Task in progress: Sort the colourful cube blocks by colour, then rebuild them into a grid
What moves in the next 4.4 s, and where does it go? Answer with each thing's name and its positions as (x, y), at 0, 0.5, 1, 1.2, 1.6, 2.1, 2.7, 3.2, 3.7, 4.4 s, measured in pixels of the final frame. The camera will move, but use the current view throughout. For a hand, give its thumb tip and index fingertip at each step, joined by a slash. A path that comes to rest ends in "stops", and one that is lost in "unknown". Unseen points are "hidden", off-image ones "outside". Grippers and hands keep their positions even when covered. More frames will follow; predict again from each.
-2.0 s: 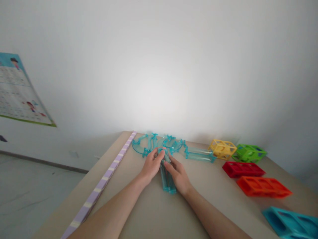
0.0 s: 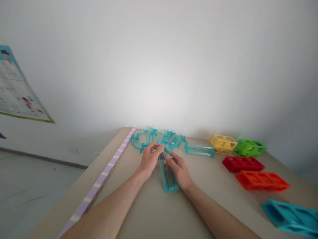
clear teal straight tube: (168, 171) (169, 170) (180, 165) (185, 168) (191, 165) (191, 164) (195, 165) (207, 167) stops
clear teal curved tube: (175, 140) (175, 140) (175, 140) (175, 140) (175, 140) (175, 140) (175, 140) (175, 140) (175, 140) (170, 136)
left hand: (164, 146)/(162, 150) (163, 145)/(161, 149) (168, 153)/(163, 157) (171, 158)/(168, 160) (170, 157)/(169, 156) (170, 156)/(169, 156) (169, 157)/(168, 156) (169, 156)/(168, 156) (164, 156)/(164, 155) (163, 155)/(164, 154)
right hand: (165, 157)/(162, 153) (166, 157)/(162, 153) (172, 165)/(164, 149) (174, 165)/(169, 152) (184, 154)/(180, 145) (183, 151)/(185, 146) (177, 158)/(176, 154) (187, 158)/(184, 156) (169, 154)/(172, 143) (170, 149)/(170, 142)

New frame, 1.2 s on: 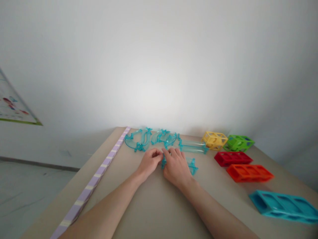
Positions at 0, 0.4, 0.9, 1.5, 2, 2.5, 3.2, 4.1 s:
clear teal straight tube: (179, 165) (184, 162) (185, 161) (188, 161) (200, 163) stops
clear teal curved tube: (170, 138) (170, 138) (170, 138) (170, 138) (170, 138) (170, 138) (164, 134) (158, 148)
left hand: (166, 156)/(162, 158) (164, 155)/(163, 154) (164, 154)/(163, 154) (163, 155)/(163, 155) (163, 154)/(162, 154) (158, 155)/(159, 153) (158, 153)/(158, 152) (154, 143)/(158, 150)
right hand: (169, 162)/(163, 151) (178, 151)/(175, 142) (177, 149)/(179, 144) (172, 156)/(170, 152) (181, 156)/(178, 153) (164, 152)/(167, 141) (165, 147)/(164, 141) (159, 161)/(159, 157)

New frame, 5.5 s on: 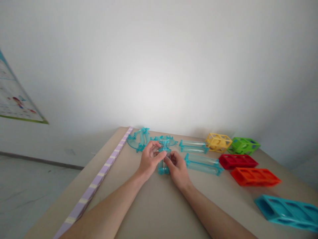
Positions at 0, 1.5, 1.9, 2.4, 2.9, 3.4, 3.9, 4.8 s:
clear teal curved tube: (164, 158) (162, 161) (165, 160) (175, 167) (191, 180) (190, 180) (190, 180) (215, 187)
left hand: (165, 152)/(159, 147) (160, 146)/(158, 143) (168, 152)/(162, 143) (162, 148)/(163, 157) (161, 147)/(160, 156) (162, 151)/(161, 158) stops
right hand: (165, 156)/(168, 160) (164, 159)/(168, 163) (165, 158)/(169, 162) (177, 174)/(163, 153) (183, 178)/(171, 170) (187, 153)/(189, 143) (183, 150)/(186, 141) (184, 177)/(178, 171)

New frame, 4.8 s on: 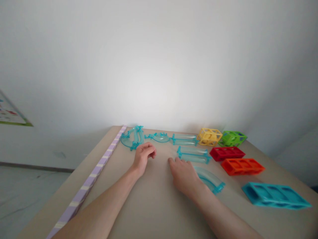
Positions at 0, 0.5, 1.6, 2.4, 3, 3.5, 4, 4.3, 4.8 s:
clear teal curved tube: (206, 179) (207, 178) (206, 172) stops
clear teal curved tube: (159, 137) (159, 137) (159, 137) (159, 135) (155, 156) (159, 159) (158, 160) stops
left hand: (155, 148)/(154, 154) (155, 148)/(154, 154) (153, 147)/(152, 152) (148, 147)/(147, 144) (154, 140)/(159, 146) (154, 140)/(157, 147) (157, 142)/(161, 150) (163, 151)/(160, 143) (162, 150)/(158, 142)
right hand: (178, 171)/(172, 166) (180, 154)/(176, 145) (179, 144)/(178, 136) (158, 146)/(157, 138) (161, 161)/(159, 166) (162, 157)/(166, 161) (159, 156)/(164, 162) (161, 155)/(162, 163) (160, 156)/(161, 164)

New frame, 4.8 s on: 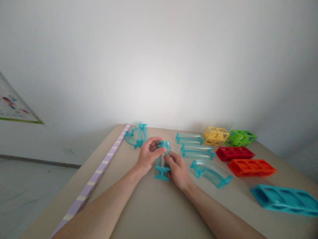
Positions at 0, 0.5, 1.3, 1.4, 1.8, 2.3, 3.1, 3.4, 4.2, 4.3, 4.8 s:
clear teal curved tube: (211, 172) (211, 172) (211, 172) (211, 172) (213, 169) (212, 168) (211, 167) (211, 167) (214, 165) (215, 165) (217, 166)
clear teal curved tube: (162, 161) (162, 161) (159, 159) (159, 159) (158, 159) (159, 160) (197, 192) (220, 200) (232, 199) stops
left hand: (166, 149)/(162, 140) (166, 151)/(163, 140) (164, 144)/(162, 141) (164, 144)/(162, 141) (163, 143)/(161, 140) (164, 144)/(161, 141) (162, 147)/(165, 151) (160, 145)/(162, 149) (158, 147)/(160, 148) stops
right hand: (164, 155)/(165, 163) (164, 156)/(167, 165) (179, 150)/(186, 139) (182, 149)/(192, 138) (182, 149)/(192, 141) (185, 146)/(192, 140) (203, 195)/(176, 175) (220, 193)/(198, 173) (214, 174)/(213, 160) (215, 173)/(213, 160) (223, 175)/(224, 158)

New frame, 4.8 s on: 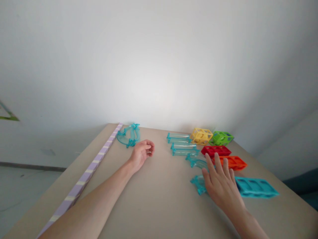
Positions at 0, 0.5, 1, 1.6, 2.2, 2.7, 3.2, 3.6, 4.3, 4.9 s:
clear teal S-shaped tube: (134, 135) (134, 135) (142, 135) (145, 138) (148, 153) (147, 153) (148, 157) (149, 160) (150, 161) (151, 161)
clear teal curved half-tube: (123, 137) (123, 137) (130, 138) (128, 137) (128, 140) stops
left hand: (151, 147)/(153, 147) (150, 146)/(150, 143) (147, 144)/(145, 140) (140, 144)/(141, 140) (138, 142)/(139, 135) (136, 136)/(137, 135) (146, 135)/(146, 134) (149, 138)/(152, 139) (147, 136)/(148, 140) (148, 136)/(148, 142)
right hand: (206, 169)/(208, 155) (152, 164)/(152, 171) (158, 152)/(156, 148) (151, 156)/(150, 142) (158, 150)/(156, 149) (156, 157)/(157, 164) (152, 156)/(155, 163) (151, 158)/(153, 143) (152, 155)/(152, 147) (152, 156)/(146, 152)

